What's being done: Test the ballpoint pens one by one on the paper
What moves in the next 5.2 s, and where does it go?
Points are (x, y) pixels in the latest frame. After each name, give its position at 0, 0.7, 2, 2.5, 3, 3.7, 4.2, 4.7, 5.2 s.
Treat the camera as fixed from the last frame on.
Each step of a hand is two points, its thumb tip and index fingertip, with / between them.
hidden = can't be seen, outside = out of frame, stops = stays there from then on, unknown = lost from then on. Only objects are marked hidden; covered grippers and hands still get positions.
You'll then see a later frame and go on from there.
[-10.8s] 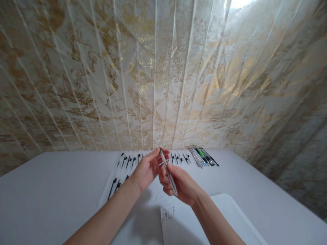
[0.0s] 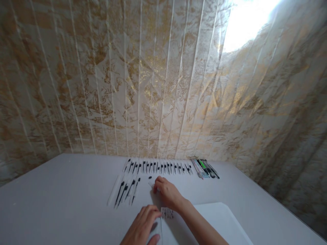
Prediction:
clear ballpoint pen with black end: (155, 190) (165, 196) (187, 187) (186, 188) (185, 193) (178, 190) (178, 191) (171, 193) (170, 190)
thin black ink refill: hidden hidden (170, 185) (163, 177) (164, 183) hidden hidden hidden hidden
small black pen end cap: (150, 178) (150, 178) (150, 178) hidden hidden hidden hidden (162, 169) (162, 168)
left hand: (152, 229)/(163, 214) (147, 180)/(151, 182) (153, 184)/(155, 188) (144, 169)/(143, 173) (146, 171)/(145, 175) (141, 172)/(141, 174) (145, 179)/(149, 182) (159, 168)/(158, 169) (161, 168)/(159, 168)
right hand: (162, 191)/(154, 194) (171, 199)/(168, 194) (178, 178)/(182, 182) (181, 188)/(180, 190) (180, 192)/(180, 193) (175, 185)/(176, 188) (173, 185)/(175, 188) (169, 190)/(169, 191) (169, 188)/(169, 189)

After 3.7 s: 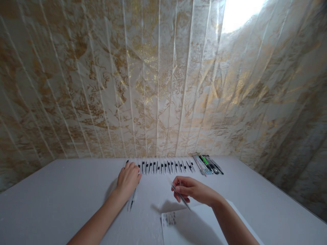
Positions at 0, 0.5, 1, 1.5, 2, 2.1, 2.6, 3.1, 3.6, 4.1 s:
clear ballpoint pen with black end: (179, 194) (179, 195) (172, 197) (170, 194) (168, 192) (168, 193) (167, 195) (165, 194) stops
left hand: (139, 175)/(140, 177) (144, 182)/(148, 185) (157, 170)/(156, 170) (159, 171)/(157, 170) (161, 172)/(158, 176) (161, 171)/(158, 178) (158, 169)/(160, 172) stops
right hand: (175, 189)/(177, 192) (173, 189)/(176, 192) (169, 194)/(170, 195) (169, 191)/(169, 193) (169, 192)/(168, 193) (168, 192)/(167, 193) (162, 186)/(164, 191) (161, 185)/(162, 190) (159, 186)/(161, 191) (160, 187)/(160, 191)

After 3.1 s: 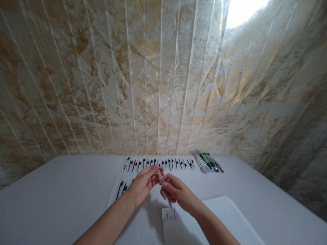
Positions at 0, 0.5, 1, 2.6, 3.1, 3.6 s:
clear ballpoint pen with black end: (166, 190) (164, 190) (164, 191) (191, 160) (196, 202) (193, 204)
small black pen end cap: (158, 169) (157, 171) (157, 170) (210, 162) (212, 205) (207, 202)
left hand: (158, 166)/(161, 168) (159, 167)/(160, 170) (159, 167)/(160, 169) (178, 220)/(180, 221) unknown
right hand: (162, 180)/(163, 185) (160, 181)/(162, 186) (161, 182)/(161, 187) (189, 156)/(192, 161) (181, 198)/(181, 199) (178, 205)/(180, 210)

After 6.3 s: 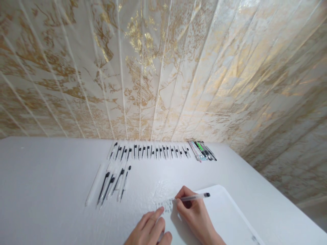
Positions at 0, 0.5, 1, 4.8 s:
clear ballpoint pen with black end: (192, 197) (199, 191) (209, 220) hidden
clear ballpoint pen with black end: (125, 183) (125, 183) (125, 183) (144, 187)
small black pen end cap: (207, 195) (218, 193) (239, 240) hidden
right hand: (177, 200)/(180, 204) (185, 186)/(181, 190) (191, 210)/(189, 214) (147, 180)/(138, 181)

